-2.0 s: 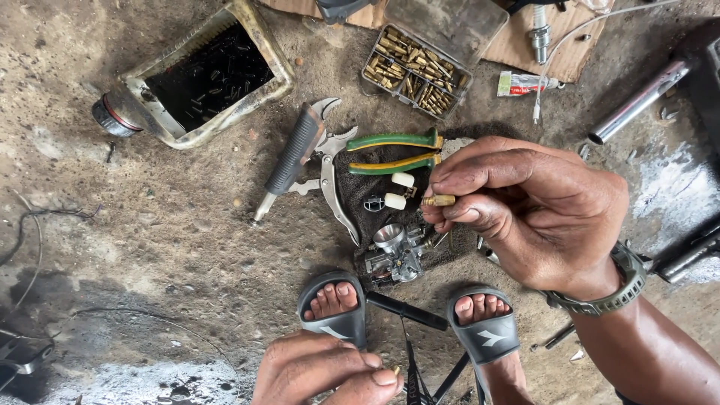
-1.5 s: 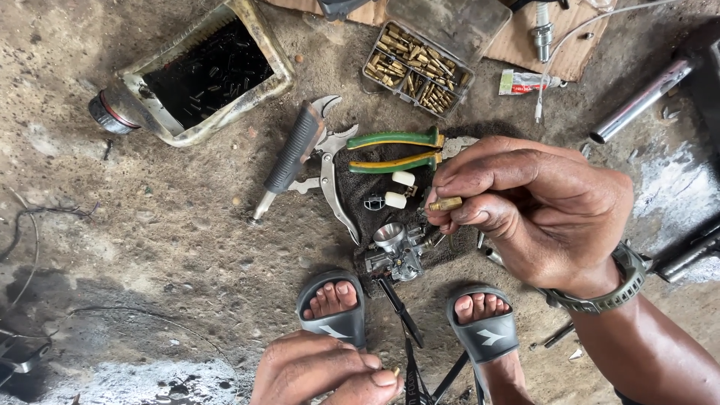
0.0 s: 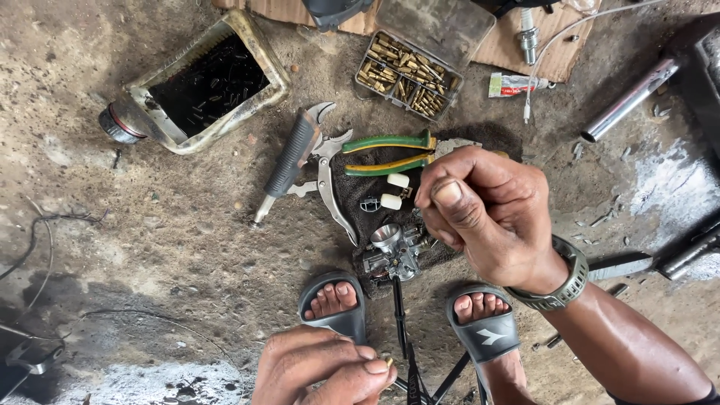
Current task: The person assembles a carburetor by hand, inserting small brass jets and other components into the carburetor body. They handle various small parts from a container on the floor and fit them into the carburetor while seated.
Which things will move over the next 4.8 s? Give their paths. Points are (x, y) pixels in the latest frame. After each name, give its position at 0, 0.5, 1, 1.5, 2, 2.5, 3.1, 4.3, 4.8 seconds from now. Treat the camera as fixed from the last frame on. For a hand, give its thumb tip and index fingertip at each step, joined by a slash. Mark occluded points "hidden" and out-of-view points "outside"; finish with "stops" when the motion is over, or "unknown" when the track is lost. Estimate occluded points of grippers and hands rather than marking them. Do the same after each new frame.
short brass jet: hidden (430, 202) (435, 237) (430, 245) (506, 383) hidden hidden hidden hidden
slender brass jet: (389, 361) (391, 361) (394, 364) (396, 358) (407, 329) hidden hidden hidden hidden
left hand: (398, 356)/(385, 365) (387, 356)/(383, 360) (386, 364)/(385, 362) (401, 353)/(389, 357) (408, 321)/(398, 323) unknown
right hand: (443, 190)/(423, 196) (452, 208)/(419, 186) (444, 258)/(406, 216) (440, 251)/(432, 237) (441, 294)/(432, 286) unknown

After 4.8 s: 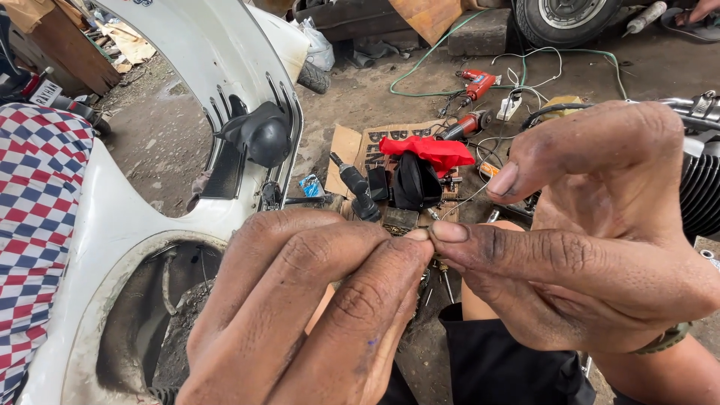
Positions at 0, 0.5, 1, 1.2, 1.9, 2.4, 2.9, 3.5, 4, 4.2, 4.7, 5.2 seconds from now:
short brass jet: hidden hidden hidden hidden (418, 230) (411, 236) (403, 243) (452, 176) (391, 197) (381, 200) hidden hidden
slender brass jet: hidden hidden hidden hidden (378, 240) (374, 244) (377, 248) (347, 215) (322, 195) (333, 210) (342, 230) (354, 233)
left hand: (419, 231)/(415, 242) (402, 231)/(395, 243) (399, 222)/(392, 234) (398, 224)/(390, 236) (387, 241)/(383, 229) (389, 245)/(383, 232) (388, 246)/(386, 236) (356, 215)/(343, 205) (327, 197)/(321, 192) (338, 213)/(334, 208) (347, 233)/(344, 227) (358, 233)/(356, 230)
right hand: (439, 228)/(456, 227) (433, 224)/(444, 234) (428, 222)/(445, 230) (426, 223)/(439, 225) (435, 241)/(415, 218) (416, 251)/(410, 226) (412, 258)/(405, 233) (450, 180)/(450, 169) (390, 173)/(394, 174) (389, 197)/(382, 201) (397, 227)/(390, 229) (407, 223)/(401, 225)

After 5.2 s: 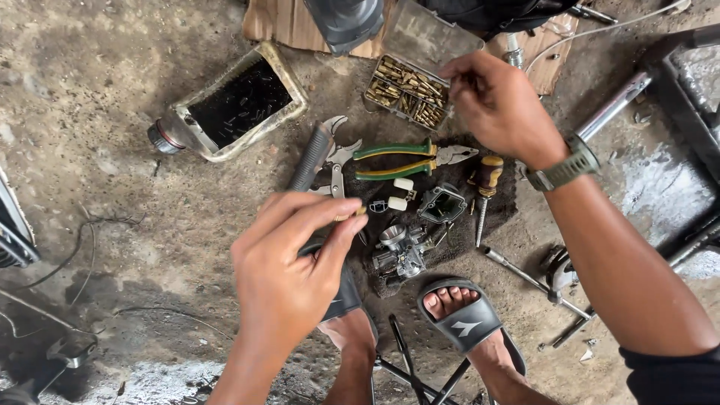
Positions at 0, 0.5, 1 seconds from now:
slender brass jet: (352, 213) (385, 152) (363, 163)
left hand: (363, 214)/(359, 205) (398, 156)/(391, 147) (372, 166)/(368, 158)
right hand: (462, 91)/(441, 83) (484, 125)/(465, 123) (400, 96)/(398, 96)

